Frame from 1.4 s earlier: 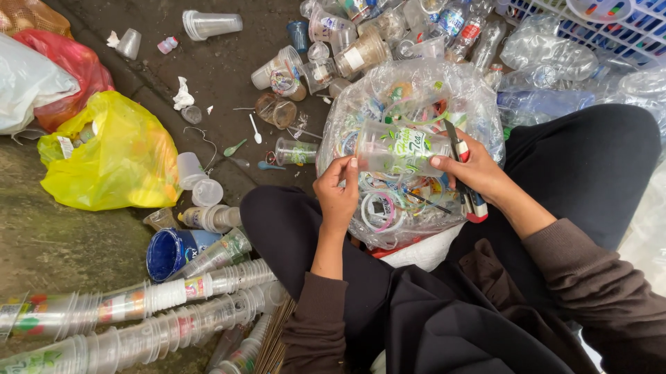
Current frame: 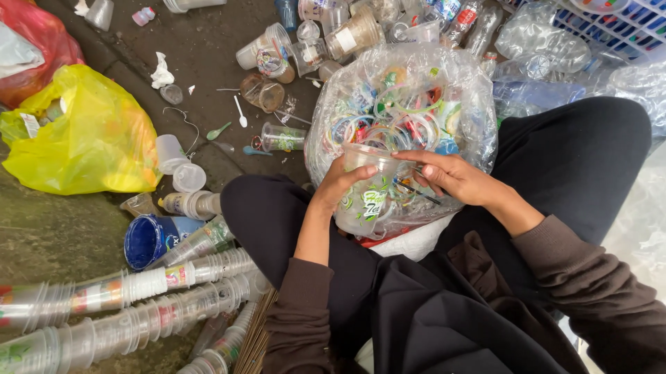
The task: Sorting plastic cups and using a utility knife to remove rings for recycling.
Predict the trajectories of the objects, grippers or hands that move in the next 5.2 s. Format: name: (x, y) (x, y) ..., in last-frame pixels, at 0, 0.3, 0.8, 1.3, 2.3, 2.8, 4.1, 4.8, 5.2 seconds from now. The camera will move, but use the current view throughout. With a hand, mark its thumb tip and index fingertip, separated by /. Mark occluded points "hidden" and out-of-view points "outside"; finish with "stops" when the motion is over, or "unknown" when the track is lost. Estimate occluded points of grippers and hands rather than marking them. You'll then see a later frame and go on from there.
clear plastic cup with green tea label: (364, 190) (360, 197) (365, 200) (371, 189) (367, 161) (386, 168) (387, 176) (389, 170) (391, 161)
red, white and black utility knife: (421, 166) (417, 173) (417, 174) (424, 167) (431, 166) (421, 170) (414, 178) (422, 162) (418, 163)
left hand: (375, 172)/(372, 157) (374, 176)/(372, 166) (378, 183)/(376, 173) (390, 187)/(370, 158) (392, 174)/(349, 145) (399, 197)/(371, 142) (395, 204)/(375, 163) (384, 203)/(370, 157) (383, 191)/(384, 133)
right hand: (428, 167)/(401, 157) (420, 170)/(391, 163) (422, 172)/(395, 164) (413, 162)/(396, 149) (408, 184)/(404, 146) (400, 183)/(403, 178) (412, 187)/(408, 181) (417, 170)/(414, 156) (414, 171)/(408, 157)

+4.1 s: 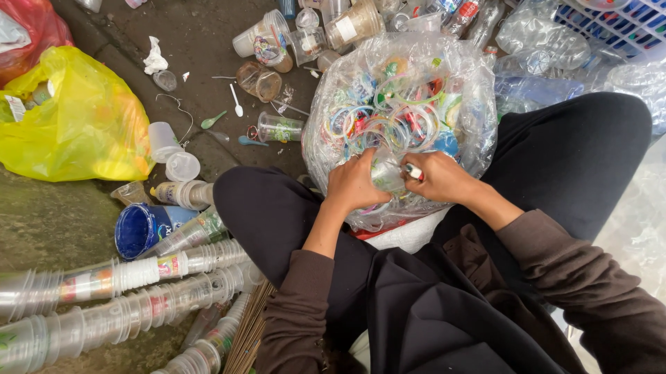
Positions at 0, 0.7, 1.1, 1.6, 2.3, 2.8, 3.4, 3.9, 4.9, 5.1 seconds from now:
clear plastic cup with green tea label: (386, 169) (388, 163) (390, 154) (392, 147) (388, 150) (380, 150) (391, 156) (391, 163) (449, 103) (432, 117)
red, white and black utility knife: (413, 171) (421, 156) (418, 156) (424, 145) (430, 144) (447, 151) (428, 156) (426, 160) (509, 86) (508, 91)
left hand: (394, 197)/(374, 156) (383, 196)/(369, 150) (382, 185)/(384, 125) (371, 171)/(371, 130) (368, 189)/(370, 139) (367, 180)/(362, 143) (397, 188)/(382, 132) (396, 191)/(391, 137) (322, 171)/(322, 147) (358, 181)/(335, 132)
right hand: (411, 181)/(407, 174) (416, 164)/(414, 149) (413, 165)/(408, 150) (418, 159)/(416, 139) (422, 157)/(416, 142) (422, 155)/(416, 148) (405, 163)/(404, 163) (411, 170)/(409, 170) (493, 102)/(497, 103) (492, 92)/(489, 97)

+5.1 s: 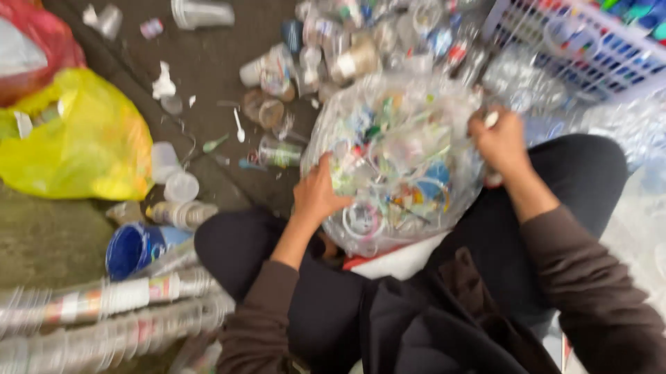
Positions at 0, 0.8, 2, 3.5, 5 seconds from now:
clear plastic cup with green tea label: (421, 143) (391, 172) (394, 188) (369, 189) (373, 165)
red, white and black utility knife: (490, 123) (434, 165) (411, 179) (413, 177) (416, 171)
left hand: (350, 202)/(329, 155) (403, 181)/(382, 136) (386, 169)/(389, 171) (386, 174)/(363, 145) (393, 181)/(353, 136)
right hand: (476, 123)/(473, 127) (426, 165)/(418, 166) (407, 184)/(408, 173) (411, 176)/(395, 149) (412, 176)/(402, 148)

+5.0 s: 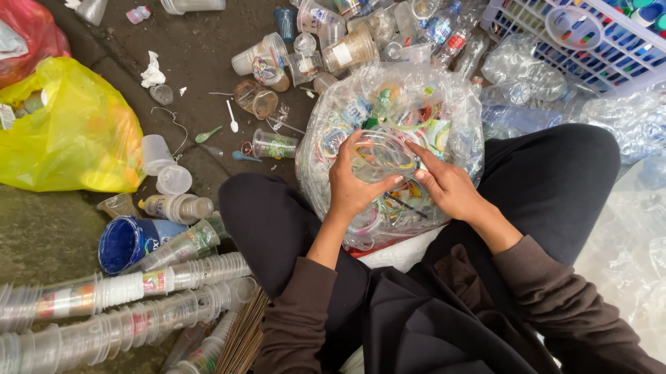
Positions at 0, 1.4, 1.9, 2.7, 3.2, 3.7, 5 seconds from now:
clear plastic cup with green tea label: (379, 162) (332, 134) (346, 135) (362, 140) (389, 178) (381, 192) (368, 194)
red, white and black utility knife: (423, 168) hidden hidden hidden (427, 207) (416, 204) (400, 200)
left hand: (399, 178)/(358, 132) (330, 119)/(326, 112) (340, 117)/(337, 107) (373, 135)/(351, 98) (404, 180)/(379, 149) (389, 202)/(364, 185) (382, 202)/(372, 192)

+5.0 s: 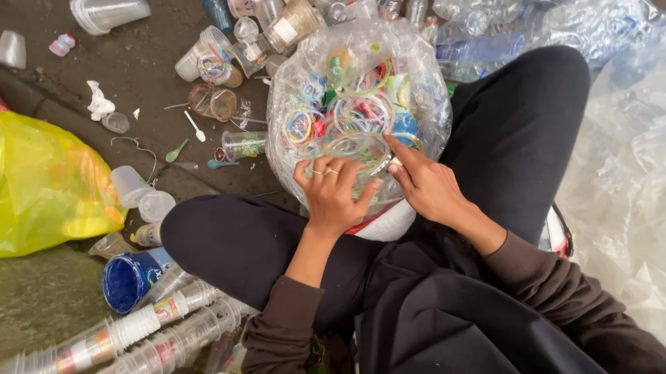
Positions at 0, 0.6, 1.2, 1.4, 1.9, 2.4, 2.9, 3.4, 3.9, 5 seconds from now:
clear plastic cup with green tea label: (359, 168) (349, 159) (344, 154) (346, 150) (346, 150) (346, 153) (344, 153) (345, 150) (355, 150) (334, 155)
red, white and black utility knife: (394, 165) (393, 157) (387, 166) (389, 150) (408, 169) (395, 164) (391, 163) (384, 159) (390, 150) (380, 148)
left hand: (376, 173)/(363, 165) (358, 166)/(369, 159) (362, 163)/(363, 170) (360, 163)/(361, 169) (362, 162)/(365, 154) (365, 164)/(374, 164) (364, 159)/(369, 163) (359, 154)/(361, 152) (370, 155)/(373, 161) (343, 161)/(354, 166)
right hand: (392, 169)/(383, 138) (392, 165)/(379, 131) (386, 168)/(375, 134) (386, 157)/(373, 125) (381, 164)/(374, 127) (389, 168)/(376, 135) (386, 169)/(378, 135) (379, 163)/(371, 128) (388, 152)/(379, 122) (376, 157)/(369, 130)

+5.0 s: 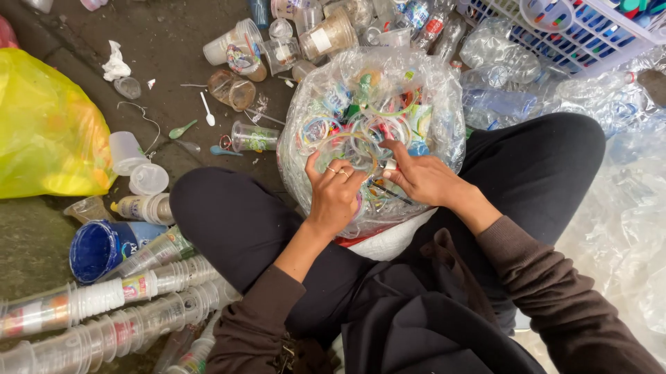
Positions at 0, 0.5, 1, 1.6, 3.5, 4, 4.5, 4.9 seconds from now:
clear plastic cup with green tea label: (349, 162) (358, 170) (372, 170) (369, 160) (279, 215) outside outside hidden
red, white and black utility knife: (392, 166) (432, 140) (422, 162) (410, 158) hidden hidden (470, 155) (474, 161)
left hand: (356, 170)/(365, 177) (359, 179)/(376, 182) (343, 149)/(356, 146) (340, 156)/(341, 149) (299, 223)/(242, 208) outside outside outside
right hand: (387, 174)/(386, 147) (415, 146)/(417, 123) (395, 190)/(398, 152) (397, 164)/(412, 144) unknown

